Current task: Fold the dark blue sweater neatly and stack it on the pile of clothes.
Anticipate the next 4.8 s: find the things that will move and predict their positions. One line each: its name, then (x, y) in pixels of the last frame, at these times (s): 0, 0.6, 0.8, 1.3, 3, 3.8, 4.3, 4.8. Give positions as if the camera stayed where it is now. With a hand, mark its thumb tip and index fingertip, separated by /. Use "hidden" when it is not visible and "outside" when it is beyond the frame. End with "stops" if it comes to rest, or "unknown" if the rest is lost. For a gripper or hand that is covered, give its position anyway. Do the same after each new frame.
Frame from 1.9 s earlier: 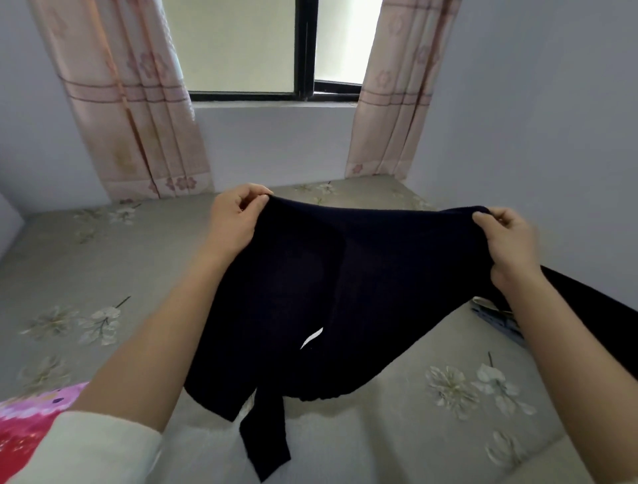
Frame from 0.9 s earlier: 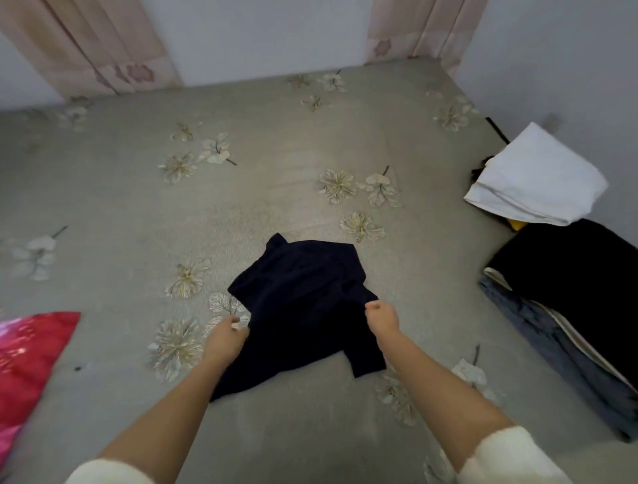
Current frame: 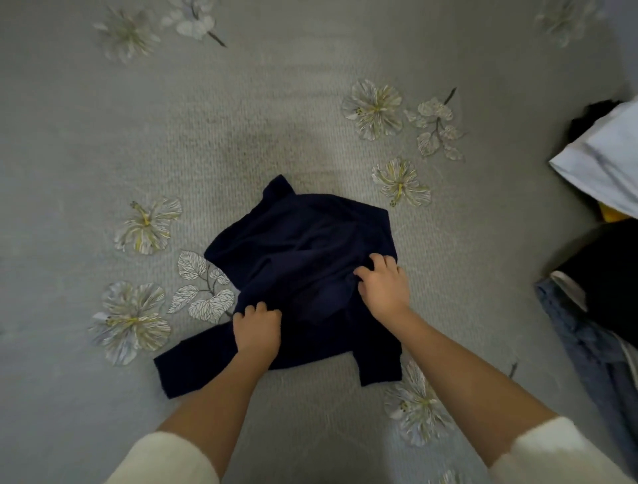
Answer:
dark blue sweater: (307, 274) (312, 316) (300, 365) hidden (172, 338) (171, 316) (206, 291) (204, 337)
left hand: (270, 319)/(272, 317) (331, 341)/(303, 290) (293, 337)/(287, 319) unknown
right hand: (365, 282)/(359, 274) (382, 281)/(385, 292) (367, 322)/(366, 367) unknown

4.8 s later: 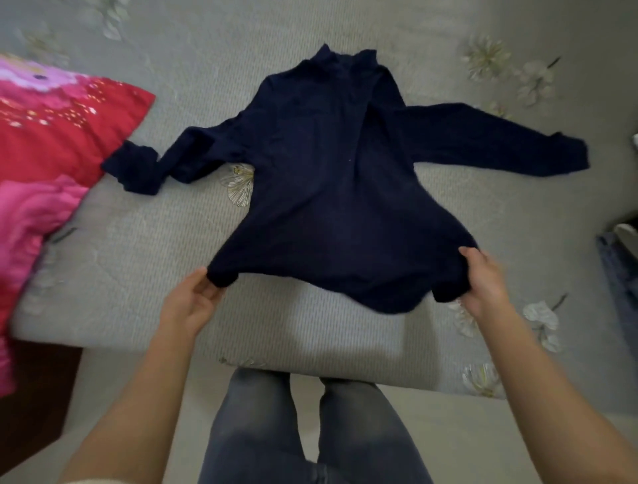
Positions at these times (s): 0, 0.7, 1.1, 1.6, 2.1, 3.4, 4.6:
dark blue sweater: (334, 180) (334, 220) (330, 217) (330, 217) (341, 197) (341, 248) (341, 248)
left hand: (209, 271)/(218, 268) (227, 361)/(221, 356) (304, 254)/(281, 236) (405, 179)/(396, 162) (421, 182)/(408, 160) (236, 203)/(224, 201) (281, 237)/(284, 234)
right hand: (457, 248)/(452, 243) (444, 349)/(445, 358) (465, 238)/(470, 247) (546, 166)/(543, 177) (603, 166)/(600, 170) (328, 222)/(332, 200) (403, 208)/(401, 214)

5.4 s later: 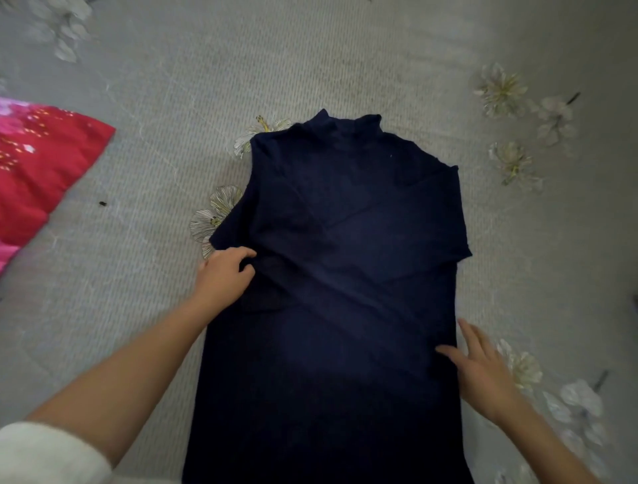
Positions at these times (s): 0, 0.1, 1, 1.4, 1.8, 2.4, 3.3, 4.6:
dark blue sweater: (337, 299) (337, 297) (336, 292) (336, 280) (337, 279) (334, 332) (330, 384) (328, 385)
left hand: (247, 262)/(251, 248) (244, 257)/(244, 240) (254, 203)/(238, 191) (274, 151)/(262, 146) (248, 135)/(261, 128) (261, 303)/(250, 294) (216, 347)/(219, 321) (240, 333)/(239, 326)
right hand: (457, 394)/(435, 352) (425, 357)/(424, 325) (417, 253)/(429, 234) (442, 161)/(461, 148) (462, 164)/(460, 158) (437, 283)/(432, 270) (496, 377)/(510, 362) (442, 349)/(438, 341)

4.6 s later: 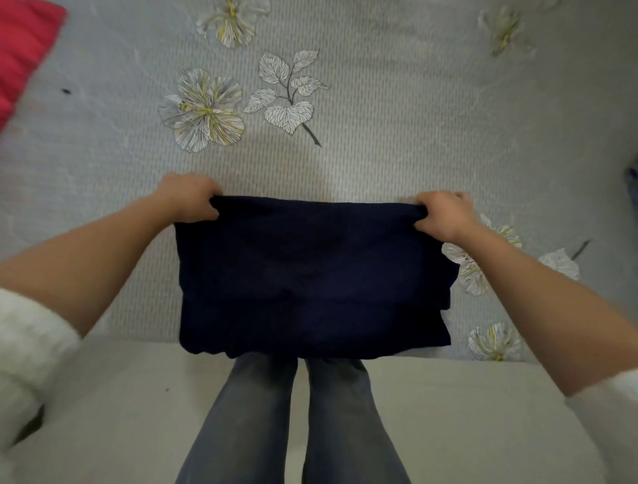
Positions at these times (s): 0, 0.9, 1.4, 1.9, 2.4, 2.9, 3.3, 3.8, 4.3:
dark blue sweater: (314, 276) (315, 298) (340, 270) (278, 278) (265, 275) (273, 277) (301, 263) outside outside
left hand: (216, 209)/(216, 205) (239, 320)/(234, 290) (297, 307)/(290, 270) (204, 263)/(232, 261) (212, 265)/(164, 237) (244, 357)/(260, 293) (243, 260)/(249, 243) (535, 95)/outside outside
right hand: (418, 217)/(414, 212) (422, 302)/(441, 290) (464, 238)/(479, 221) (258, 299)/(247, 259) (308, 314)/(313, 272) (341, 324)/(303, 279) (364, 280)/(355, 240) outside outside

